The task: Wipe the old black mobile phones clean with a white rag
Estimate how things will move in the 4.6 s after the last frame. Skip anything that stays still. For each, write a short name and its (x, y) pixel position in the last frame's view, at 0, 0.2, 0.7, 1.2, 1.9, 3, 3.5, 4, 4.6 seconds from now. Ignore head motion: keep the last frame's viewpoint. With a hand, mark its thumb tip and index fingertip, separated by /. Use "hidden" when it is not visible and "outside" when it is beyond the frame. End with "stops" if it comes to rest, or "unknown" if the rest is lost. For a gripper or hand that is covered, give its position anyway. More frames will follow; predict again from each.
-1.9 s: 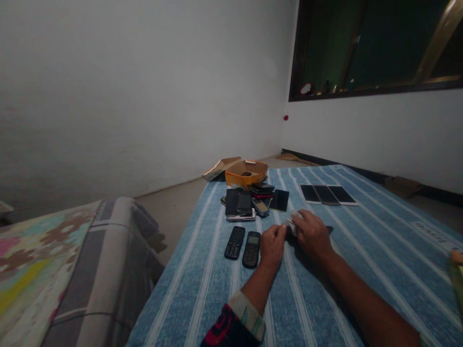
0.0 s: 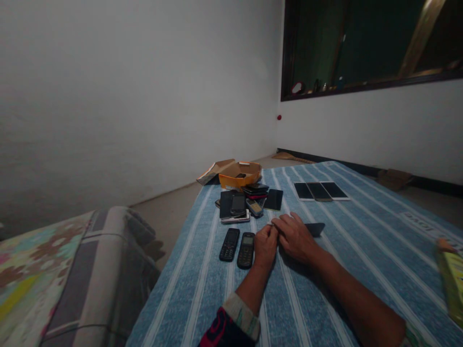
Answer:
left hand: (276, 224)/(278, 237) (277, 224)/(279, 237) (276, 225)/(279, 230) stops
right hand: (280, 232)/(271, 225) (280, 228)/(273, 228) (280, 227)/(276, 230) (279, 229)/(275, 231) (280, 228)/(277, 230) (282, 227)/(280, 230) (280, 226)/(278, 229) (284, 226)/(284, 230) (286, 227)/(286, 231)

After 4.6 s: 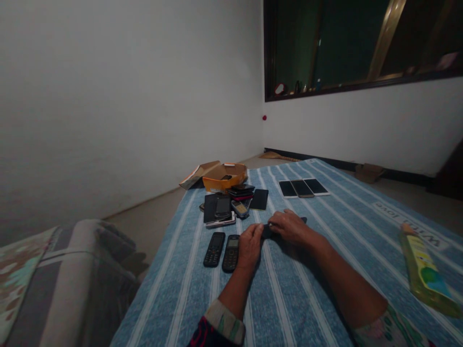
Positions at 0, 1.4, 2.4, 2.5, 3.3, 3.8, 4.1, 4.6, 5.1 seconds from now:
right hand: (271, 227)/(272, 231) (264, 229)/(264, 231) (272, 227)/(272, 226) (269, 228)/(270, 228) (266, 229)/(268, 230) (271, 228)/(266, 230) (273, 223)/(267, 223) (273, 224)/(270, 229) (270, 226)/(259, 221)

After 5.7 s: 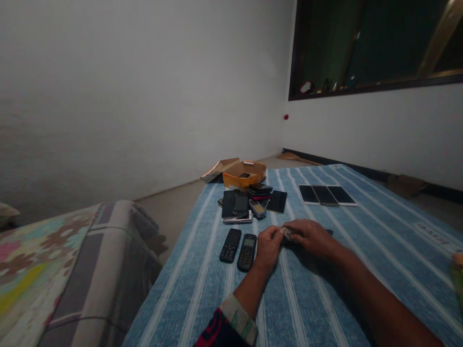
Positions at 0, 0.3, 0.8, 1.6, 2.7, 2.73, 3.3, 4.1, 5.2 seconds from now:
white rag: (288, 234) (286, 233) (285, 234) (285, 235) (285, 233) (285, 234) (285, 235) (291, 234) (297, 234)
left hand: (284, 230)/(287, 236) (284, 230)/(286, 235) (282, 229)/(287, 229) (283, 228)/(291, 232) (283, 229)/(283, 222) (283, 229)/(283, 223) (285, 230)/(283, 227) (285, 228)/(287, 227) (285, 227)/(290, 231)
right hand: (290, 236)/(285, 239) (288, 235)/(284, 238) (286, 235)/(281, 238) (287, 236)/(283, 240) (286, 236)/(281, 237) (286, 236)/(281, 237) (287, 235)/(284, 239) (294, 235)/(290, 239) (301, 234)/(302, 242)

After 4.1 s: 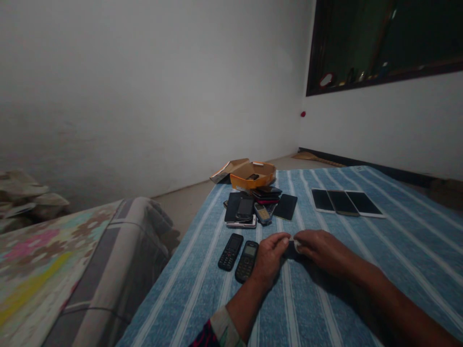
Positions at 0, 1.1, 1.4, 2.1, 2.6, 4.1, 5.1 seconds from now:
right hand: (301, 248)/(296, 251) (309, 248)/(309, 257) (297, 248)/(286, 246) (307, 249)/(305, 257) (298, 248)/(294, 252) (295, 248)/(290, 250) (302, 251)/(303, 259)

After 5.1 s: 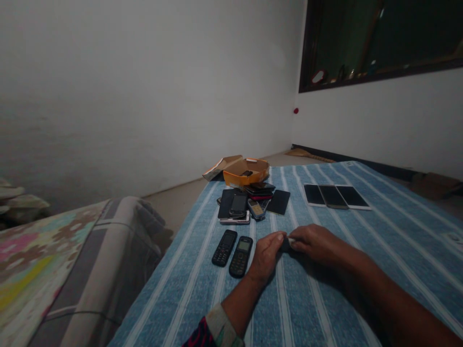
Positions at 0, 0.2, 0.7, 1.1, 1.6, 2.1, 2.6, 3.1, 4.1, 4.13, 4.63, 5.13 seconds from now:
white rag: (292, 242) (292, 241) (294, 242) (293, 241) (290, 242) (291, 241) (292, 242) (294, 240) (300, 241) (300, 241) (308, 242) (292, 241)
left hand: (284, 234)/(291, 236) (285, 234)/(292, 236) (283, 234)/(291, 237) (284, 233)/(293, 240) (285, 235)/(293, 244) (284, 234)/(292, 242) (285, 235)/(292, 246) (284, 235)/(291, 248) (285, 234)/(292, 243) (285, 234)/(292, 243) (284, 234)/(291, 241) (286, 236)/(291, 246)
right hand: (294, 244)/(295, 253) (294, 244)/(291, 249) (296, 244)/(297, 253) (294, 244)/(294, 251) (292, 244)/(293, 252) (294, 243)/(292, 249) (294, 244)/(296, 252) (295, 243)/(294, 247) (301, 243)/(302, 249) (301, 243)/(303, 250) (309, 243)/(310, 250) (293, 242)/(293, 246)

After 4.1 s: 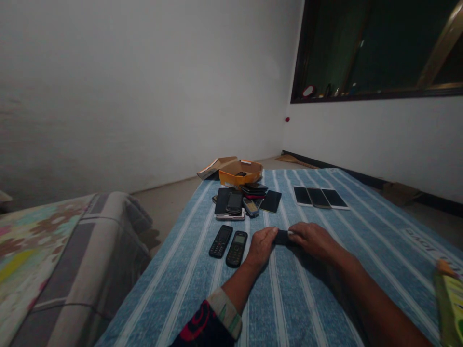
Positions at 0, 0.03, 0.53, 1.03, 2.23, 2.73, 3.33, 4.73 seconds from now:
white rag: (290, 234) (290, 234) (297, 235) (283, 235) (284, 233) (281, 232) (281, 234) (275, 233)
left hand: (277, 228)/(283, 236) (277, 228)/(283, 236) (277, 227)/(282, 235) (278, 228)/(282, 239) (279, 228)/(281, 229) (281, 229)/(280, 226) (281, 231)/(279, 228) (275, 230)/(274, 229)
right hand: (291, 236)/(292, 242) (291, 236)/(292, 242) (298, 236)/(299, 243) (284, 235)/(284, 239) (285, 235)/(287, 238) (282, 234)/(281, 234) (283, 238)/(282, 239) (278, 235)/(279, 240)

